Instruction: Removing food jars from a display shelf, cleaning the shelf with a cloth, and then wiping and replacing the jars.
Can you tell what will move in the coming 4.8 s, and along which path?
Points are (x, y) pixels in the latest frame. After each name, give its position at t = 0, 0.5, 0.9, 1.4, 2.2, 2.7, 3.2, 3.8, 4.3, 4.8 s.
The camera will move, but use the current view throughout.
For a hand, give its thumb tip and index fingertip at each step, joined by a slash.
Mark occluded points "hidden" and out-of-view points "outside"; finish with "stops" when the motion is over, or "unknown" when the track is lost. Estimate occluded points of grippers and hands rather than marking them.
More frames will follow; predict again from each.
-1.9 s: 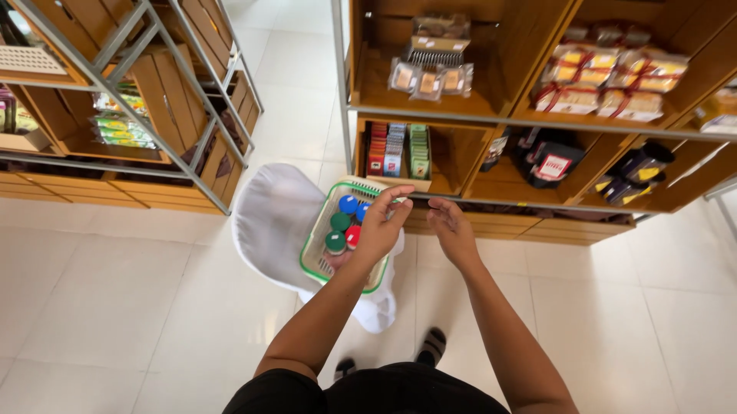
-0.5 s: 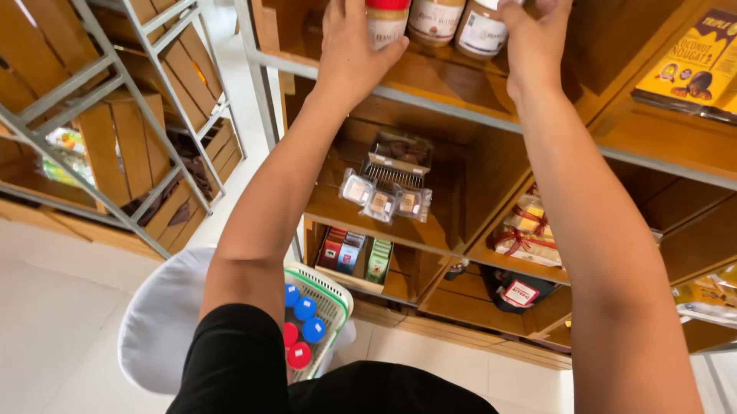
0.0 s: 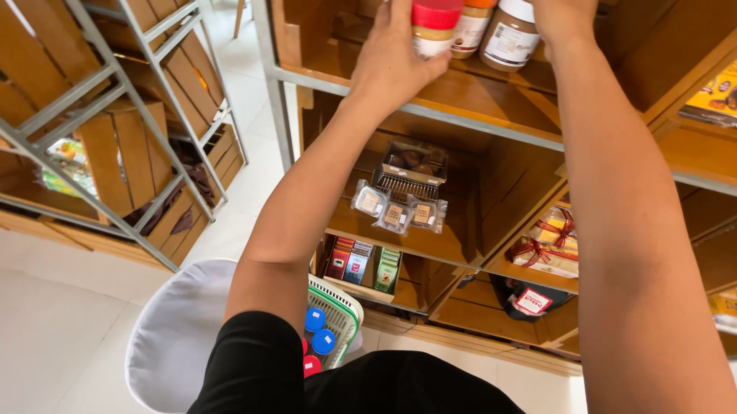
red-lidded peanut butter jar: (434, 25) (455, 66) (445, 194) (386, 312) (218, 356) (246, 335) (271, 284) (275, 278) (268, 286) (268, 286)
white-lidded spread jar: hidden hidden (529, 189) (431, 308) (257, 366) (274, 353) (296, 296) (300, 284) stops
left hand: (442, 56)/outside (477, 84)/(436, 15) (473, 225)/(403, 142) (408, 341)/(373, 274) (225, 374)/(224, 324) (247, 351)/(247, 316) (275, 297)/(270, 274) (277, 292)/(270, 262) (278, 302)/(270, 275) (271, 306)/(267, 283)

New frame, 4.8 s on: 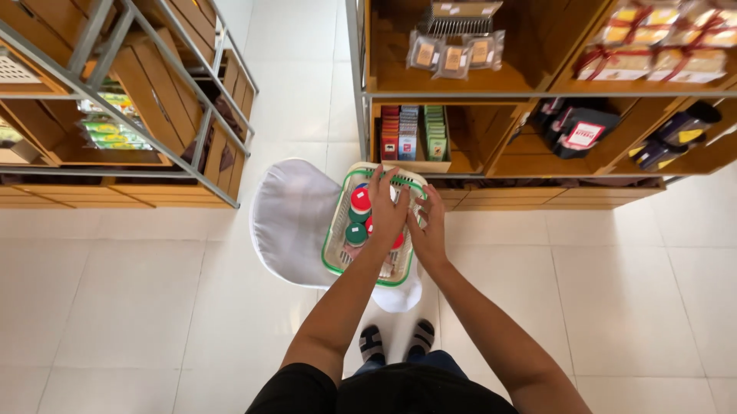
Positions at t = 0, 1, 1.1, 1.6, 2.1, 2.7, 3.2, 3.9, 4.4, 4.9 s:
orange-lidded peanut butter jar: hidden hidden hidden hidden outside outside outside (594, 2) (425, 179) (353, 213)
white-lidded spread jar: hidden hidden hidden outside outside outside outside (602, 27) (462, 174) (396, 208)
left hand: (408, 188)/(399, 168) (591, 95)/(600, 61) (611, 67)/(627, 25) outside outside outside unknown
right hand: (408, 212)/(423, 186) (586, 102)/(625, 61) (602, 73)/(647, 26) outside outside outside outside (560, 64)/outside (451, 192)/(457, 150) (381, 226)/(397, 194)

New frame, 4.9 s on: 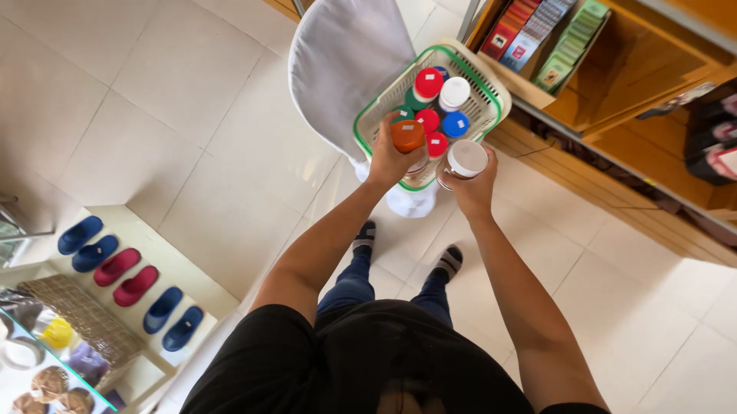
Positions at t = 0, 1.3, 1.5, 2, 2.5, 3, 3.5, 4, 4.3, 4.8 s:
orange-lidded peanut butter jar: (408, 141) (405, 126) stops
white-lidded spread jar: (463, 163) (429, 132) (433, 141) stops
left hand: (426, 152)/(400, 112) (405, 142)/(399, 110) (403, 140)/(390, 113) (445, 163)/(444, 114) (531, 179)/(562, 112) outside unknown
right hand: (434, 173)/(477, 145) (421, 152)/(446, 125) (424, 156)/(457, 133) (466, 160)/(518, 151) (555, 161)/(635, 136) outside unknown

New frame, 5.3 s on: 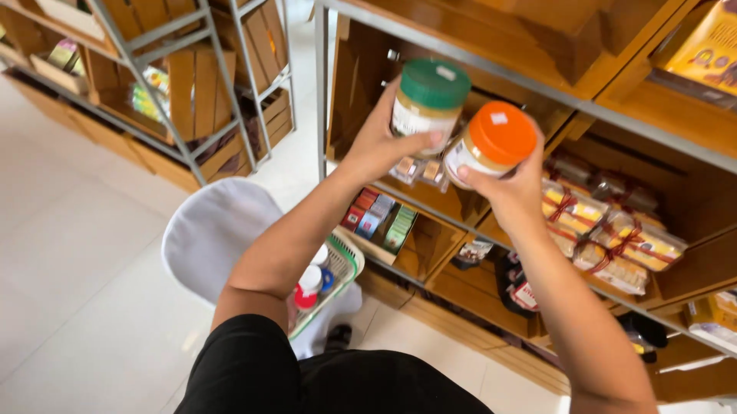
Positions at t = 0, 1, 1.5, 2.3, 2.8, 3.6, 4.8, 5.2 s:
green-lidded peanut butter jar: (427, 106) (302, 293) (251, 290) (284, 253) (283, 249) (284, 255) stops
orange-lidded peanut butter jar: (491, 145) (335, 301) (277, 307) (316, 256) (316, 248) (330, 249) (365, 266) (356, 263)
left hand: (443, 144)/(422, 77) (308, 297)/(301, 277) (261, 300)/(264, 277) (292, 268)/(282, 245) (293, 257)/(280, 242) (316, 257)/(312, 241) (344, 271)/(354, 265) (338, 263)/(347, 258)
right hand: (459, 173)/(515, 120) (314, 307)/(352, 288) (257, 309)/(298, 300) (299, 258)/(331, 252) (305, 256)/(330, 243) (320, 257)/(345, 243) (354, 265)/(375, 269) (345, 265)/(367, 263)

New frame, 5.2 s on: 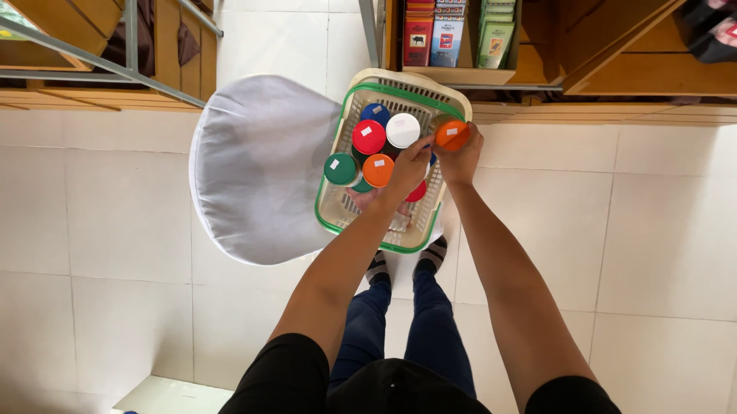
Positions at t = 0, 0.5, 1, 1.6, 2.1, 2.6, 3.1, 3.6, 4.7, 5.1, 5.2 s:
orange-lidded peanut butter jar: (449, 135) (434, 135) (420, 122) stops
left hand: (428, 152)/(434, 135) (420, 151)/(424, 137) (420, 166)/(423, 151) (524, 238)/(542, 204) outside unknown
right hand: (431, 144)/(464, 124) (427, 146)/(443, 130) (446, 160)/(454, 140) (554, 240)/(564, 214) outside unknown

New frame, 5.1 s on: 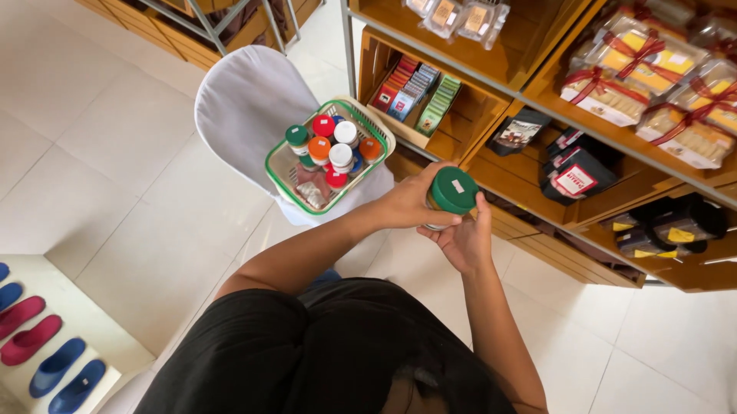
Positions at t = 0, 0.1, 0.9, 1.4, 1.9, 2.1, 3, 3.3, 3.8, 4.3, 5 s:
green-lidded peanut butter jar: (449, 195) (436, 192) (247, 144) (253, 143) (283, 139) (293, 141) (311, 155) (313, 175) (308, 171) (301, 167) (301, 167)
pink cloth: (311, 178) (311, 178) (311, 178) (311, 178) (311, 178) (331, 171) (314, 140) (309, 133) (291, 100) (249, 58) (302, 82)
crumpled white wipe: (311, 193) (311, 193) (311, 193) (311, 193) (311, 193) (323, 187) (311, 148) (303, 137) (297, 113) hidden hidden
left hand: (456, 224)/(456, 165) (445, 220)/(441, 163) (253, 161)/(256, 129) (261, 151)/(253, 130) (293, 146)/(282, 130) (302, 148)/(291, 132) (316, 165)/(309, 146) (310, 183)/(314, 163) (315, 126)/(316, 119) (303, 77)/(307, 64) (350, 77)/(371, 72)
right hand: (484, 193)/(441, 188) (471, 188)/(430, 187) (290, 155)/(287, 164) (313, 183)/(316, 188) (331, 191)/(346, 196) (331, 191)/(348, 197) (326, 165)/(326, 173) (320, 157)/(320, 163) (326, 123)/(314, 130) (307, 89)/(304, 100) (371, 116)/(381, 102)

